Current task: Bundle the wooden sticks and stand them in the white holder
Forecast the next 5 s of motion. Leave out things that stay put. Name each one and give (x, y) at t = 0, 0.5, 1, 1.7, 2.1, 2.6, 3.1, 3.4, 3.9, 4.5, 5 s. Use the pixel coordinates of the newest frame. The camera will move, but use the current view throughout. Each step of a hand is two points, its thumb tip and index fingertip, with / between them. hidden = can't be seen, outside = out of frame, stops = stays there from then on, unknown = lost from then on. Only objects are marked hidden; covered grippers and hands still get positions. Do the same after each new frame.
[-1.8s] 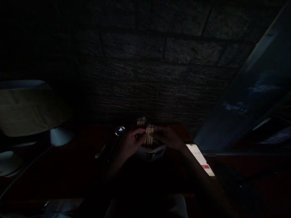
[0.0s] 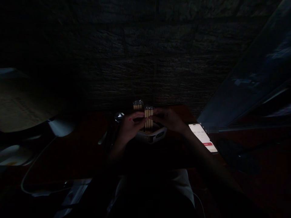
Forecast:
left hand: (147, 119)/(147, 115) (148, 120)/(147, 113) (138, 117)/(137, 113) (103, 142)/(105, 141) (106, 139)/(108, 137) (107, 122)/(107, 121) (133, 100)/(133, 95) (135, 101)/(135, 97) (137, 102)/(138, 99) (136, 100)/(138, 99) (137, 102)/(139, 100)
right hand: (151, 118)/(147, 116) (152, 122)/(148, 117) (160, 118)/(158, 114) (171, 145)/(171, 151) (171, 147)/(169, 151) (174, 142)/(173, 148) (147, 95)/(146, 94) (143, 98)/(140, 98) (142, 101)/(140, 99) stops

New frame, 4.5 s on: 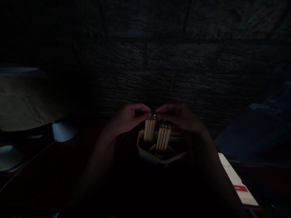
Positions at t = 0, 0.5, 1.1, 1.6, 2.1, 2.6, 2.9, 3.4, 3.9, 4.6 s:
left hand: (151, 114)/(153, 114) (152, 117)/(154, 115) (152, 117)/(154, 115) (152, 117)/(154, 116) (152, 118)/(154, 116) (151, 120)/(153, 115) (152, 120)/(153, 117) (151, 117)/(152, 118) (152, 117)/(152, 117) (147, 124)/(149, 120)
right hand: (158, 117)/(155, 114) (158, 117)/(155, 114) (159, 118)/(155, 114) (158, 119)/(154, 114) (156, 119)/(153, 115) (157, 121)/(152, 115) (157, 126)/(151, 119) (154, 126)/(151, 121) stops

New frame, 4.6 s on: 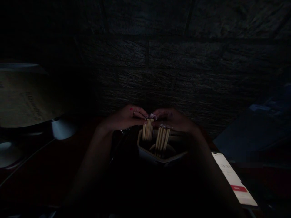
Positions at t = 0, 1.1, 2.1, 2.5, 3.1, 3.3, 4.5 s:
left hand: (147, 123)/(150, 119) (151, 127)/(153, 120) (151, 126)/(153, 118) (151, 124)/(152, 116) (151, 124)/(154, 118) (151, 124)/(154, 117) (146, 120)/(145, 112)
right hand: (153, 126)/(151, 120) (155, 126)/(152, 121) (156, 126)/(152, 120) (158, 127)/(153, 121) (157, 127)/(153, 121) (156, 126)/(153, 121) (160, 124)/(154, 117)

